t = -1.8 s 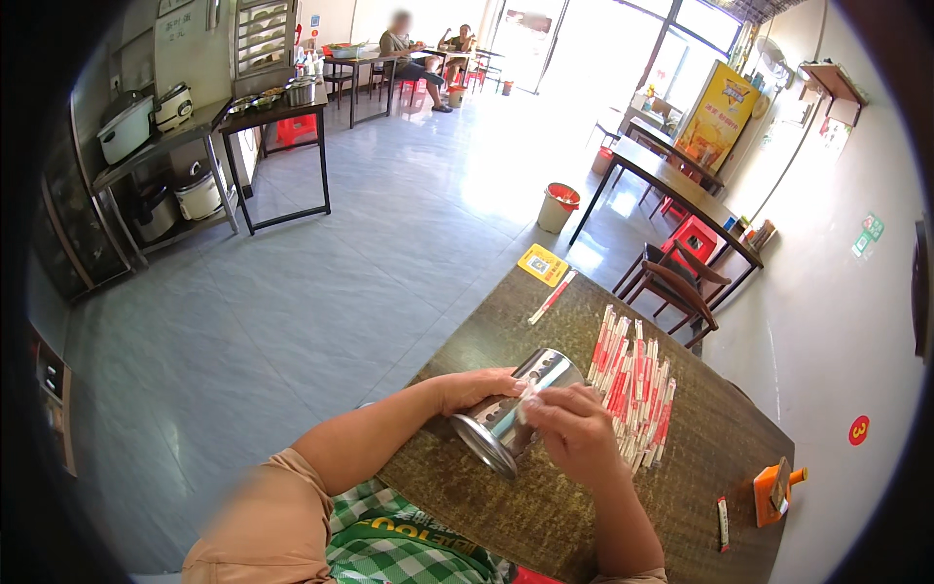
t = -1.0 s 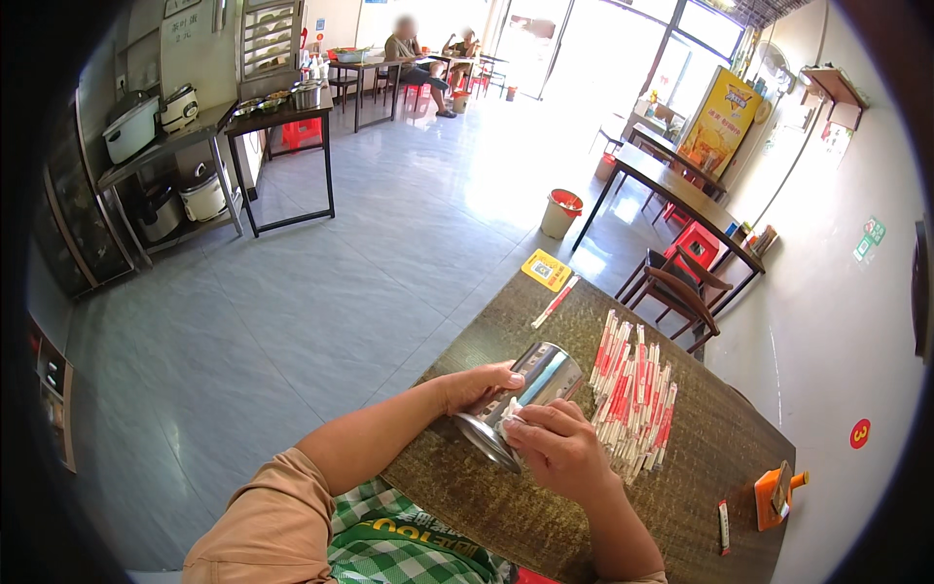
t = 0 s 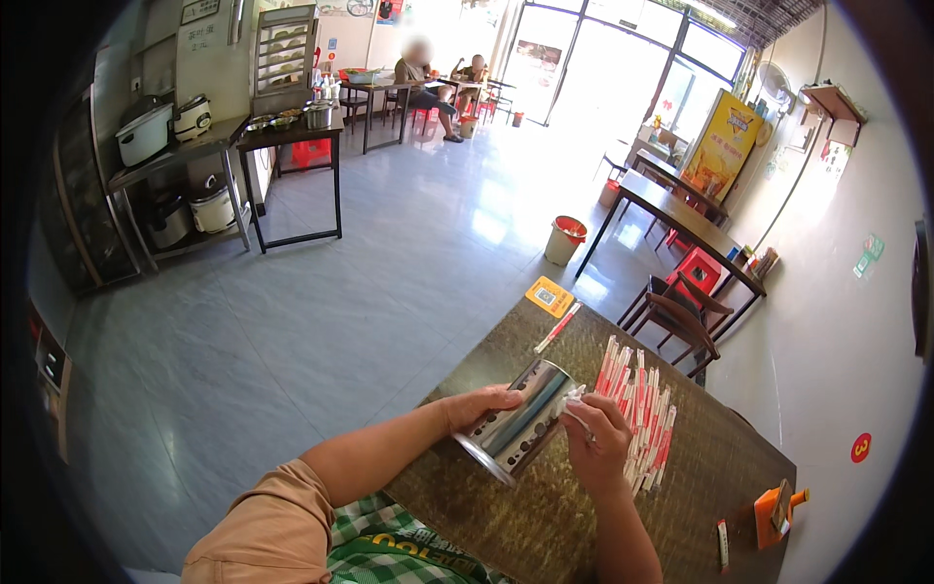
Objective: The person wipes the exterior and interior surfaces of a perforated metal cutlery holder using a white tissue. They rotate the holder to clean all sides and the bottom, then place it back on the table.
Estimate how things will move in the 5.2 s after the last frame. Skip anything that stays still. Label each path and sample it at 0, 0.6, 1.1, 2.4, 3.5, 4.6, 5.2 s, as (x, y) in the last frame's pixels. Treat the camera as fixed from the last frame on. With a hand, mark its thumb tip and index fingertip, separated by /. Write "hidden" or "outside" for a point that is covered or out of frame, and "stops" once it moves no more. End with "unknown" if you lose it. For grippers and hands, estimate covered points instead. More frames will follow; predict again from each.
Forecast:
white tissue: (572, 400) (547, 411) (509, 438) (529, 417) (787, 421) (497, 446) (504, 447)
left hand: (522, 395)/(540, 408) (518, 391)/(533, 417) (510, 382)/(530, 411) (515, 404)/(538, 396) (505, 404)/(531, 403) (515, 417)/(541, 386) (513, 424)/(542, 395)
right hand: (563, 415)/(570, 406) (544, 428)/(549, 417) (514, 452)/(514, 441) (535, 434)/(534, 421) (782, 442)/(803, 432) (510, 469)/(501, 461) (521, 465)/(510, 458)

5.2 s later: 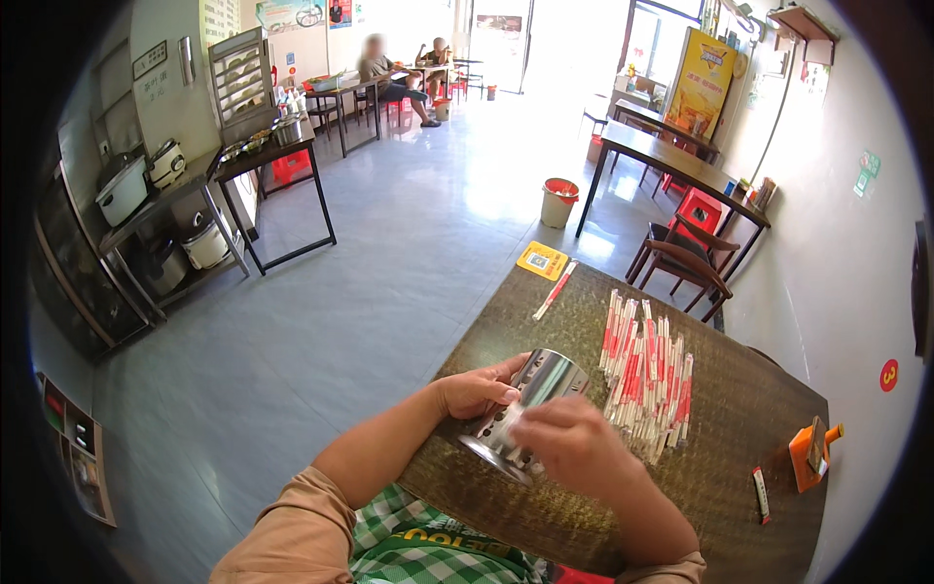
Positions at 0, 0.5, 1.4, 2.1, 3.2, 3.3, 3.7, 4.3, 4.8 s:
perforated metal cutlery holder: (527, 412) (520, 413) (524, 412) (507, 416) (524, 415) stops
white tissue: (508, 425) (542, 384) (555, 371) (507, 405) (539, 394) (519, 415) (515, 417) (531, 404) (505, 421)
left hand: (517, 399)/(547, 364) (514, 397)/(538, 355) (515, 396)/(543, 356) (499, 401)/(533, 360) (517, 400)/(551, 363) stops
right hand: (529, 441)/(516, 435) (546, 407)/(539, 402) (557, 391)/(552, 386) (524, 435)/(512, 422) (552, 411)/(542, 405) (539, 427)/(525, 422) (534, 429)/(523, 425) (543, 420)/(532, 416) (527, 427)/(516, 424)

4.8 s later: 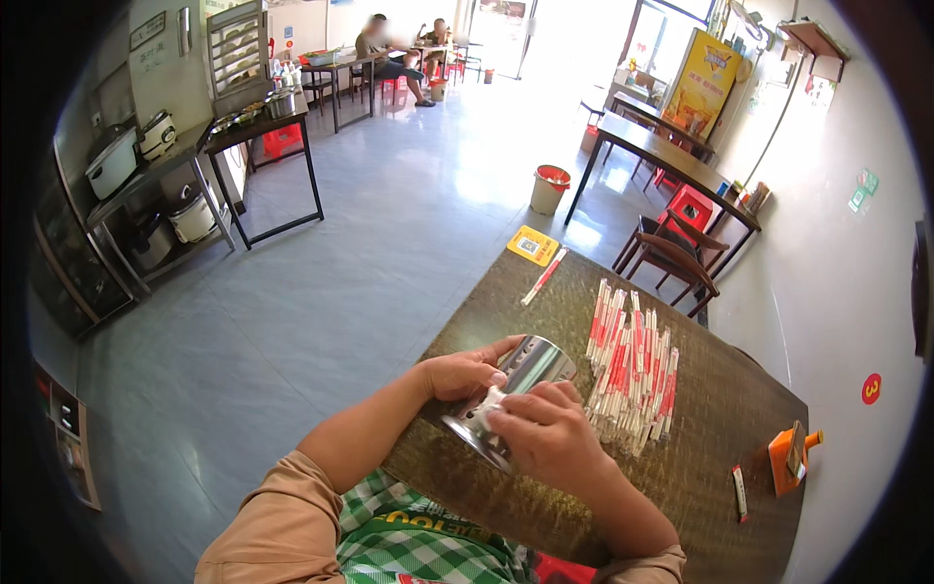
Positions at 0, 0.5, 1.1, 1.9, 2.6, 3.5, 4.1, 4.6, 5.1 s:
perforated metal cutlery holder: (511, 400) (507, 397) (497, 379) (516, 390) (513, 400) (513, 408) stops
white tissue: (492, 406) (554, 357) (548, 353) (540, 362) (536, 379) (507, 424) (503, 434) (517, 413) (518, 411)
left hand: (502, 382)/(532, 343) (503, 377)/(526, 337) (491, 351)/(515, 356) (514, 362)/(530, 352) (521, 384)/(526, 346) (519, 386)/(530, 370) (520, 389)/(530, 376) (517, 396)/(529, 380) (517, 397)/(530, 378)
right hand: (514, 412)/(503, 410) (555, 372)/(553, 359) (541, 367)/(548, 353) (540, 375)/(540, 360) (539, 390)/(532, 376) (519, 436)/(510, 430) (514, 450)/(508, 446) (522, 435)/(516, 424) (526, 428)/(515, 420)

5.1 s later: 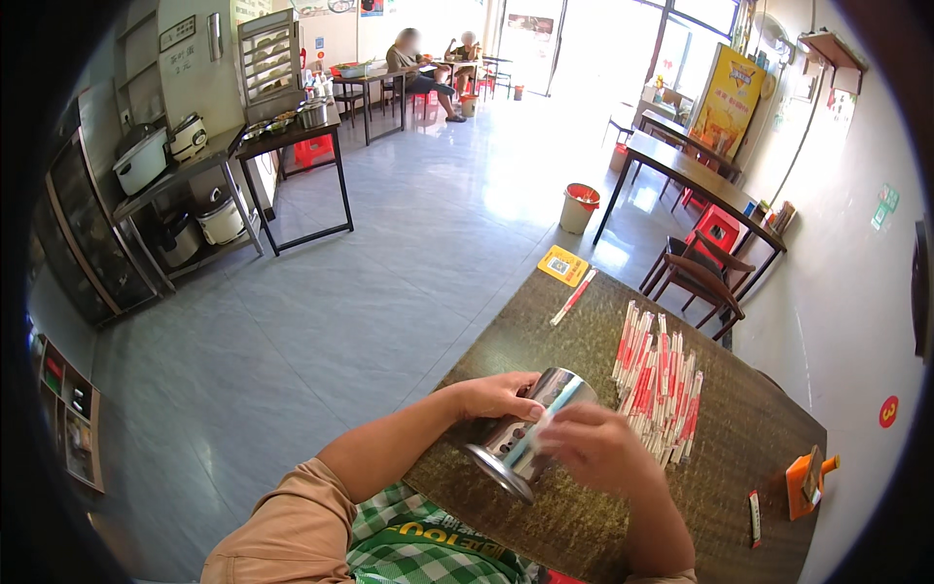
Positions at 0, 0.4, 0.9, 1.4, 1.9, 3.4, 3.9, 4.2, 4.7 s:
perforated metal cutlery holder: (533, 432) (531, 434) (530, 433) (523, 420) (525, 401) (526, 406) (525, 410) stops
white tissue: (543, 431) (570, 395) (578, 389) (587, 385) (583, 378) (563, 385) (577, 386) (520, 443) (513, 444)
left hand: (542, 416)/(555, 398) (545, 416)/(559, 397) (541, 415)/(557, 396) (521, 399)/(550, 384) (513, 374)/(539, 357) (534, 388)/(552, 358) stops
right hand: (550, 448)/(540, 439) (573, 408)/(567, 401) (579, 401)/(577, 391) (583, 397)/(587, 385) (572, 386)/(579, 374) (556, 398)/(561, 383) (562, 406)/(567, 389) (529, 458)/(522, 444) (529, 467)/(507, 452)

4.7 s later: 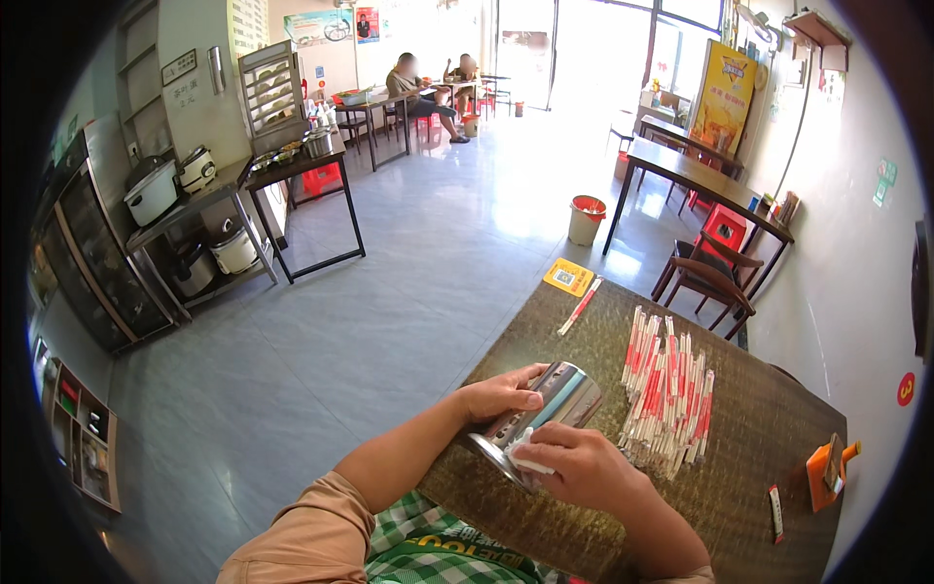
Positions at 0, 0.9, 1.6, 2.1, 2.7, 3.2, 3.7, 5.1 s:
perforated metal cutlery holder: (537, 423) (545, 429) (545, 439) (542, 436) (551, 439) (541, 422) (546, 435) (546, 428)
white tissue: (524, 451) (606, 388) (587, 433) (606, 424) (582, 446) (610, 430) (608, 427) (565, 459)
left hand: (541, 398)/(558, 371) (547, 410)/(567, 397) (559, 414)/(573, 401) (557, 426)/(563, 388) (564, 421)/(577, 392) (541, 403)/(557, 372) (553, 416)/(568, 395) (551, 401)/(576, 388)
right hand: (541, 473)/(517, 458) (604, 392)/(607, 378) (579, 452)/(583, 434) (600, 438)/(606, 420) (578, 457)/(578, 442) (605, 439)/(611, 426) (597, 436)/(607, 421) (557, 472)/(557, 452)

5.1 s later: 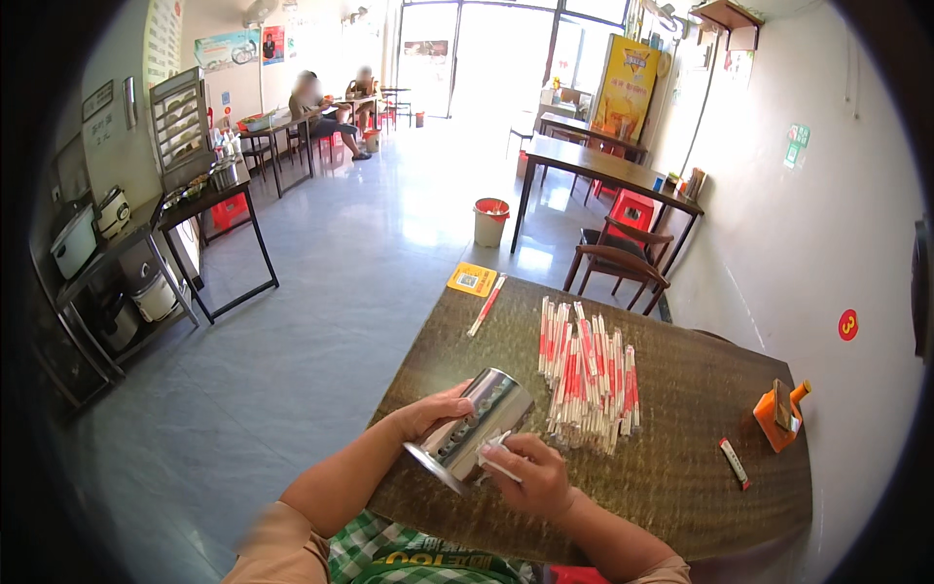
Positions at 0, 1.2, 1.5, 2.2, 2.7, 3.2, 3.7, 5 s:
white tissue: (495, 453) (524, 421) (472, 467) (519, 431) (520, 430) (495, 457) (509, 433) (469, 462)
left hand: (469, 401)/(493, 385) (468, 405)/(484, 383) (458, 400)/(484, 403) (467, 400)/(491, 399) (468, 404)/(492, 402) (473, 405)/(494, 390) (467, 412)/(490, 393) (487, 414)/(505, 407)
right hand: (491, 466)/(485, 448) (515, 431)/(516, 412) (480, 479)/(469, 470) (515, 436)/(515, 424) (516, 438)/(514, 428) (494, 468)/(484, 459) (513, 448)/(498, 433) (481, 479)/(472, 475)

